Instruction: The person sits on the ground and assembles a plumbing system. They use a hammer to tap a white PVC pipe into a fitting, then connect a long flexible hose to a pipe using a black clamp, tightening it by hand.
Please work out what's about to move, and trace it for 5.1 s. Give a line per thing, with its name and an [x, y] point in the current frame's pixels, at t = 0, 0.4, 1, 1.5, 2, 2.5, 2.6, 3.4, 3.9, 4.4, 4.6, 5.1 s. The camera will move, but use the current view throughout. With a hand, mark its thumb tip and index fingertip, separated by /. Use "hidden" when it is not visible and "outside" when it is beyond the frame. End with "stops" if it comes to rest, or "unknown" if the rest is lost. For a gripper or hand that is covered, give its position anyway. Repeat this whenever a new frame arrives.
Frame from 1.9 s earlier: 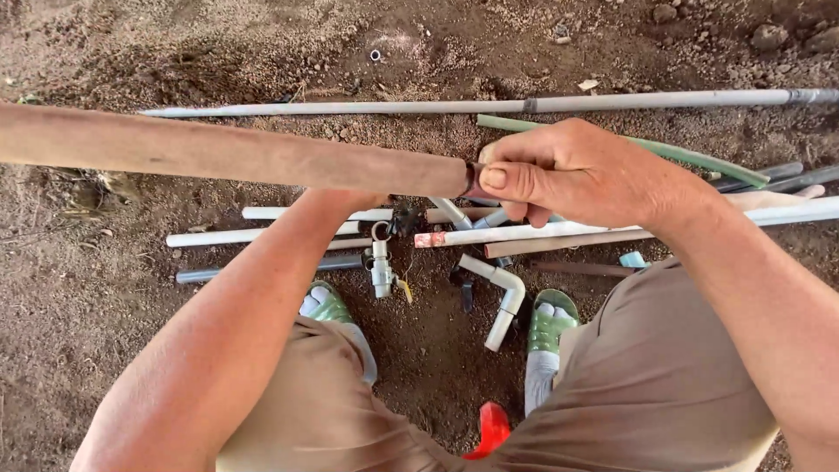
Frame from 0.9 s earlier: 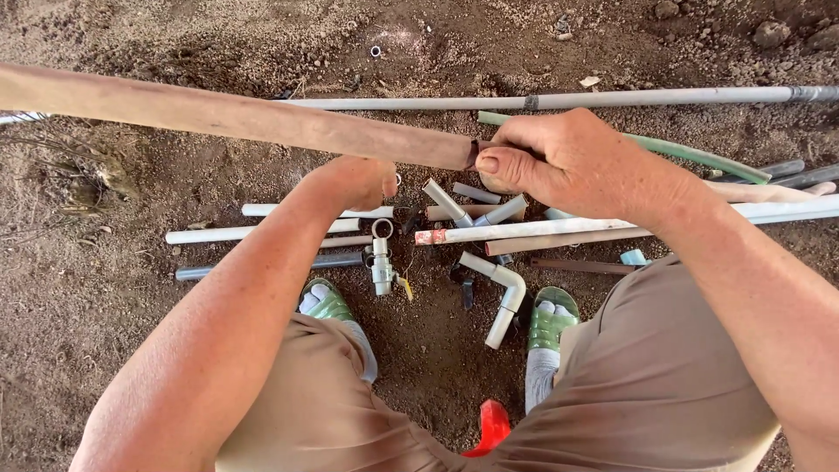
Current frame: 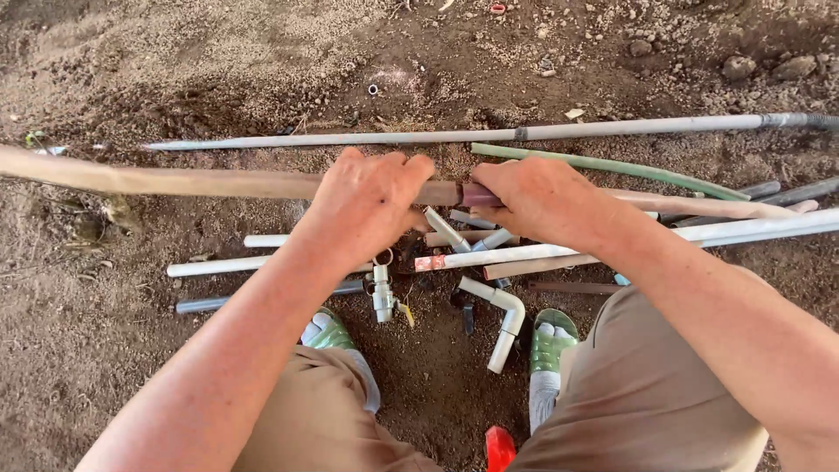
long tan flat hose: [223, 184] [226, 210] [241, 209] [243, 202] [232, 209] [236, 206] [232, 208] [284, 98] [321, 117] [347, 147] [351, 144] outside
tan hose with maroon pipe end: [649, 202] [650, 182] [669, 213] [696, 245] [661, 229] [696, 261] [695, 259] [494, 173] [479, 169] [484, 185] [486, 183] [499, 129]
left hand: [417, 223]/[412, 191] [416, 219]/[408, 201] [431, 219]/[427, 216] [419, 224]/[419, 220] [411, 231]/[409, 227] [407, 236]/[405, 233] [410, 239]/[409, 235] [513, 275]/[499, 279] [392, 243]/[393, 248] [423, 259]/[414, 262] [415, 252]/[416, 255] [422, 184]/[429, 185]
right hand: [481, 208]/[492, 205] [487, 198]/[497, 199] [492, 233]/[500, 233] [481, 253]/[481, 224] [494, 246]/[506, 232] [485, 266]/[496, 250] [484, 268]/[497, 250] [489, 204]/[502, 179] [488, 203]/[482, 161] [488, 217]/[483, 173] [489, 214]/[485, 177] [518, 156]/[517, 148]

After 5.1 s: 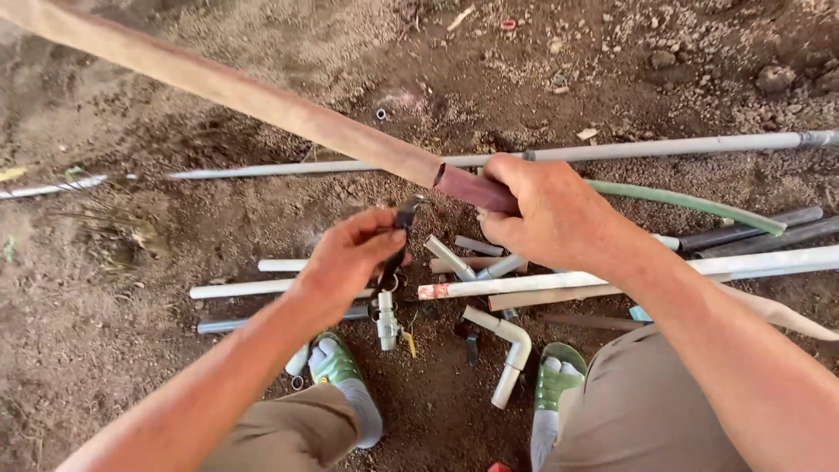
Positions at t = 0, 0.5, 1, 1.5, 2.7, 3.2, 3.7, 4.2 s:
long tan flat hose: [223, 87] [192, 111] [187, 100] [176, 144] [182, 227] [179, 222] [181, 209] [177, 192]
tan hose with maroon pipe end: [477, 190] [472, 218] [469, 219] [468, 237] [453, 261] [453, 256] [456, 249] [459, 257]
black rubber strip: [399, 236] [443, 250] [463, 270] [470, 273] [422, 233] [414, 272] [403, 272] [411, 275]
left hand: [405, 239]/[412, 240] [437, 276]/[455, 248] [465, 304]/[474, 272] [464, 259]/[465, 250] [420, 238]/[423, 222] [421, 250]/[431, 235] [376, 219]/[404, 220] [403, 230]/[416, 221]
right hand: [497, 218]/[496, 209] [477, 251]/[485, 245] [485, 253]/[483, 240] [488, 269]/[478, 260] [453, 270]/[432, 209] [456, 267]/[426, 210] [459, 266]/[426, 211] [456, 275]/[423, 219]

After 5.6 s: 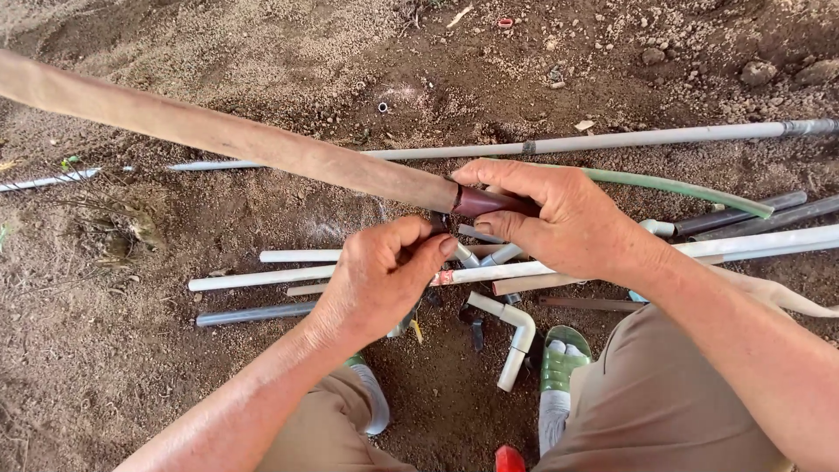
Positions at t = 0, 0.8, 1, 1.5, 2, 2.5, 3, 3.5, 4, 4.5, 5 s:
long tan flat hose: [229, 136] [214, 214] [209, 216] [198, 252] [195, 254] [190, 255] [191, 257] [195, 257] [217, 181] [217, 194] [224, 149]
tan hose with maroon pipe end: [496, 205] [634, 255] [629, 257] [621, 266] [620, 268] [607, 274] [614, 278] [616, 277] [495, 213] [502, 212] [501, 203]
black rubber strip: [439, 223] [411, 242] [417, 248] [430, 251] [427, 253] [413, 266] [411, 269] [412, 268] [453, 200] [463, 211] [456, 206]
left hand: [442, 248]/[449, 261] [443, 225]/[449, 259] [444, 226]/[442, 252] [432, 204]/[422, 232] [430, 201]/[424, 230] [417, 200]/[412, 230] [422, 203]/[409, 231] [430, 200]/[416, 223] [437, 249]/[425, 264] [459, 241]/[464, 207] [474, 254]/[468, 256]
right hand: [474, 216]/[449, 165] [468, 252]/[435, 213] [467, 257]/[435, 229] [463, 269]/[426, 236] [460, 275]/[434, 237] [448, 274]/[419, 246] [444, 279]/[415, 246] [450, 275]/[416, 238] [490, 235]/[450, 203] [482, 243]/[453, 208] [478, 230]/[450, 191]

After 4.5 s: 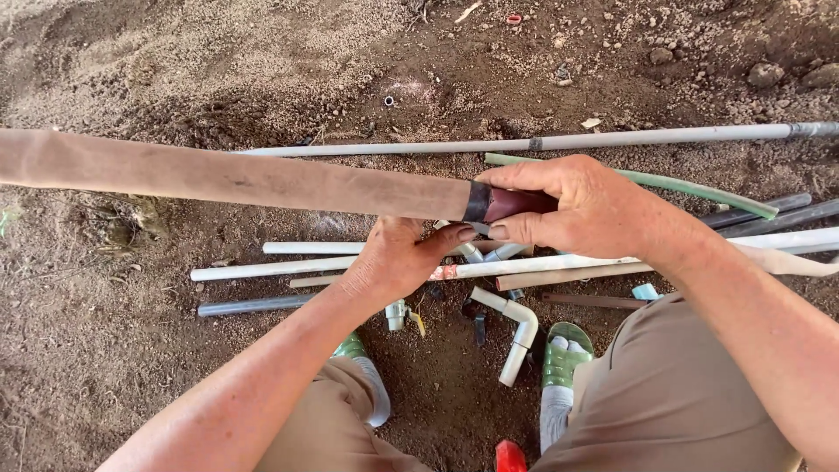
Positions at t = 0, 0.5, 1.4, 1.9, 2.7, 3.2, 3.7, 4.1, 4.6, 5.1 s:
long tan flat hose: [233, 178] [241, 133] [238, 156] [241, 168] [232, 184] [237, 153] [253, 146] [252, 149] [254, 152] [264, 156]
tan hose with maroon pipe end: [518, 203] [516, 195] [653, 238] [652, 250] [648, 247] [665, 244] [672, 243] [683, 253] [523, 224] [534, 239]
black rubber strip: [477, 202] [470, 198] [460, 200] [457, 202] [458, 213] [473, 192] [477, 194] [483, 200] [487, 207] [501, 226]
left hand: [473, 232]/[478, 198] [486, 246]/[479, 248] [467, 218]/[468, 250] [468, 209]/[473, 234] [473, 261]/[465, 282] [467, 219]/[474, 204] [477, 214]/[483, 188] [482, 221]/[489, 190] [489, 225]/[493, 199] [494, 248]/[501, 217]
right hand: [497, 234]/[467, 199] [493, 221]/[464, 182] [479, 224]/[459, 179] [480, 232]/[460, 194] [465, 230]/[469, 208] [476, 214]/[482, 197] [486, 183]/[476, 177] [495, 176]/[490, 195] [493, 176]/[492, 199] [497, 202]/[496, 216]

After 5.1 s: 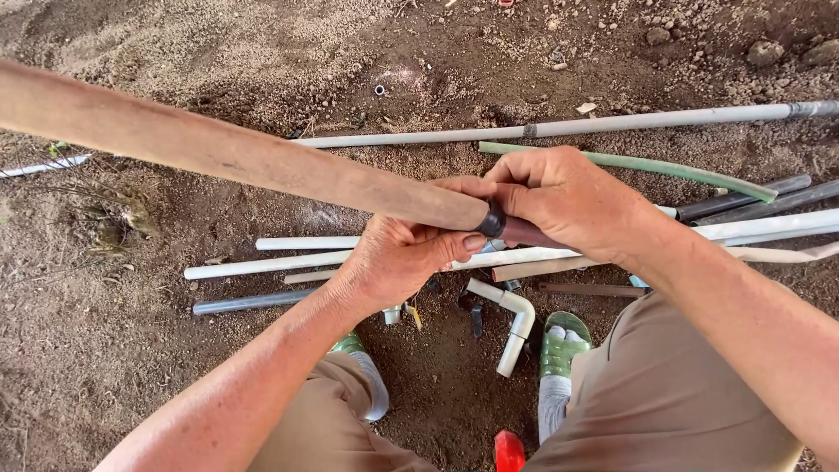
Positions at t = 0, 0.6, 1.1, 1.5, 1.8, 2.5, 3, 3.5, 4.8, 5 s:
long tan flat hose: [243, 155] [243, 139] [245, 142] [242, 129] [244, 143] [263, 130] [245, 119] [233, 109] [224, 127] [226, 127]
tan hose with maroon pipe end: [527, 232] [531, 221] [536, 217] [655, 226] [647, 235] [664, 208] [649, 212] [648, 205] [636, 213] [637, 214]
black rubber strip: [493, 220] [491, 210] [489, 200] [476, 177] [489, 199] [468, 169] [446, 178] [429, 163] [418, 161] [421, 167]
left hand: [485, 244]/[492, 211] [482, 231]/[489, 200] [475, 213]/[489, 187] [461, 187]/[474, 172] [470, 215]/[473, 184] [443, 173]/[453, 165] [430, 169]/[428, 152] [428, 201]/[415, 131] [426, 174]/[415, 155] [428, 175]/[418, 158]
right hand: [488, 195]/[488, 209] [485, 171]/[487, 191] [502, 151]/[490, 170] [468, 210]/[476, 155] [471, 223]/[478, 189] [503, 191]/[514, 185] [502, 209]/[504, 188] [497, 203]/[523, 190] [491, 206]/[515, 194] [490, 208]/[518, 197]

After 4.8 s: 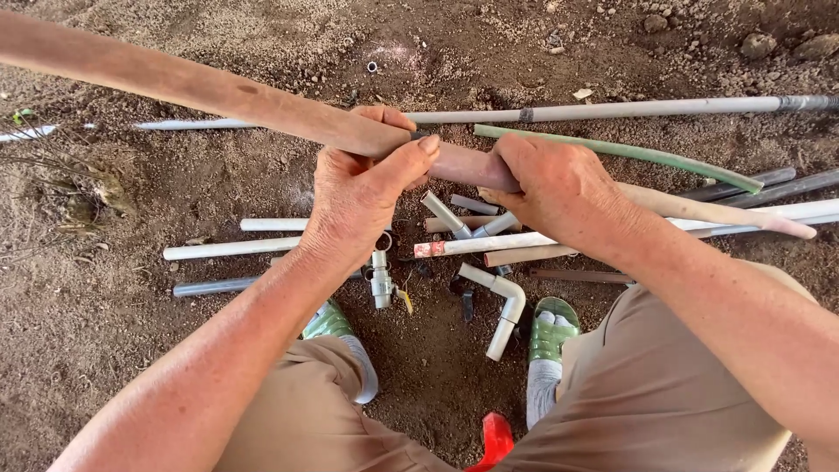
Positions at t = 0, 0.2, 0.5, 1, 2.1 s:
black rubber strip: [419, 138] [422, 143] [431, 161] [423, 147] [417, 145]
left hand: [431, 150]/[419, 129] [434, 150]/[423, 131] [434, 147]/[425, 135] [441, 166]/[430, 153] [458, 152]/[454, 145]

